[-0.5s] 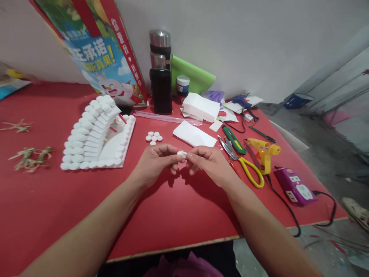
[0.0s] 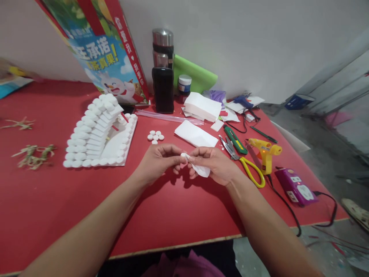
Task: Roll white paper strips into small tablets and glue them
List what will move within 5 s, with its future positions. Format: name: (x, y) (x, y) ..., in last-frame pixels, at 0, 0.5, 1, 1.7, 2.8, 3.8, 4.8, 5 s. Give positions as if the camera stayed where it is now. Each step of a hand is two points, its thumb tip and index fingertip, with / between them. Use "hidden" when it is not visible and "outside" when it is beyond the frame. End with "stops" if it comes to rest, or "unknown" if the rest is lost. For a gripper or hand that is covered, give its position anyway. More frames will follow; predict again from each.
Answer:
white rolled paper strip: (194, 163) (193, 160) (190, 158) (185, 157) (187, 154) (193, 163) (186, 159) (185, 158)

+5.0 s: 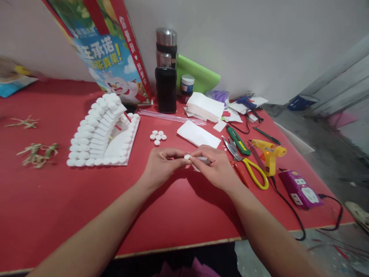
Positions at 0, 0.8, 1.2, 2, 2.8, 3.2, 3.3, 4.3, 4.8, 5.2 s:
white rolled paper strip: (189, 158) (194, 155) (193, 154) (196, 160) (193, 152) (189, 154) (189, 155) (195, 159) (190, 155) (190, 153)
left hand: (194, 161)/(190, 159) (191, 157)/(193, 157) (188, 153)/(191, 152) (190, 157)/(196, 155) (191, 154)/(190, 153) (193, 156)/(188, 155) (193, 158)/(187, 157) (188, 154)/(195, 153) (189, 154)/(194, 154) (188, 154)/(192, 153)
right hand: (191, 158)/(189, 162) (191, 155)/(193, 159) (193, 154)/(193, 156) (196, 153)/(191, 160) (191, 153)/(192, 158) (193, 157)/(190, 161) (193, 158)/(190, 163) (198, 140)/(184, 153) (195, 153)/(191, 163) (191, 156)/(185, 162)

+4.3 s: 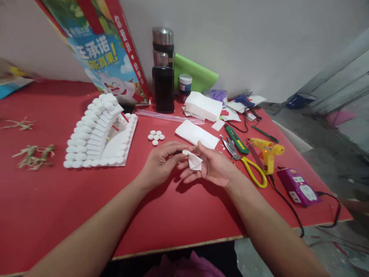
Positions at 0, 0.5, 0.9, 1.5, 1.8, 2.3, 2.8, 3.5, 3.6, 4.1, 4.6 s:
white rolled paper strip: (193, 159) (188, 154) (188, 153) (186, 156) (185, 156) (189, 156) (183, 152) (184, 157) stops
left hand: (185, 154)/(192, 152) (186, 154)/(192, 154) (186, 154)/(190, 153) (190, 158)/(185, 155) (192, 161)/(185, 157) (188, 156)/(184, 153) (188, 154)/(183, 152) (189, 161)/(184, 156) (189, 160)/(188, 154) (193, 161)/(185, 158) (193, 163)/(187, 160)
right hand: (196, 140)/(182, 153) (192, 153)/(189, 163) (189, 156)/(183, 162) (192, 160)/(186, 162) (191, 161)/(187, 167) (192, 145)/(179, 146) (187, 155)/(178, 151) (191, 160)/(187, 164) (191, 160)/(187, 163) (194, 160)/(188, 164) (188, 158)/(188, 166)

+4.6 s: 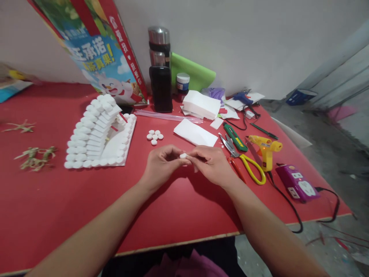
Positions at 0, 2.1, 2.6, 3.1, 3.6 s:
white rolled paper strip: (183, 155) (180, 148) (184, 147) (185, 149) (186, 149)
left hand: (191, 161)/(185, 159) (179, 150)/(181, 150) (184, 148)/(185, 147) (186, 150)/(185, 151) (186, 152)/(186, 152)

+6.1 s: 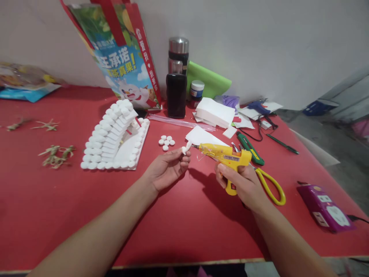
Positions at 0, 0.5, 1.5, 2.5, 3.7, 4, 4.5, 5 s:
white rolled paper strip: (186, 148) (187, 148) (188, 150) (189, 150) (200, 154) (200, 155) (200, 159) (199, 155)
yellow hot glue gun: (227, 158) (231, 158) (225, 162) (226, 162) (226, 147) (225, 149) (230, 150) (224, 150)
left hand: (184, 153)/(185, 149) (184, 153)/(188, 150) (185, 154)/(189, 151) (184, 154)/(190, 152) (200, 158)/(198, 156) (202, 160)/(200, 157) (204, 162)/(202, 159) (201, 160)/(199, 157)
right hand: (218, 166)/(224, 184) (220, 166)/(214, 169) (215, 171)/(222, 184) (216, 169)/(226, 187) (198, 155)/(204, 152) (199, 154)/(203, 154) (205, 152)/(209, 156) (203, 154)/(208, 156)

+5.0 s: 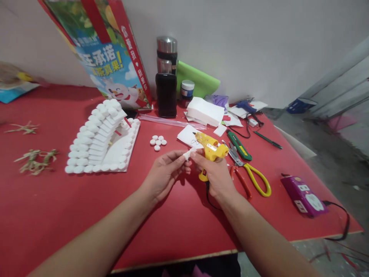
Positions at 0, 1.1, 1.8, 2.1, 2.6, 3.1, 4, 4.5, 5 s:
yellow hot glue gun: (211, 148) (222, 169) (223, 169) (224, 170) (224, 170) (222, 171) (222, 171) (226, 170) (225, 177)
right hand: (192, 153)/(197, 155) (213, 172)/(212, 188) (211, 173)/(211, 190) (209, 174)/(205, 180) (210, 170)/(213, 189) (206, 173)/(216, 197) (209, 174)/(209, 187) (211, 174)/(216, 194) (211, 177)/(211, 181)

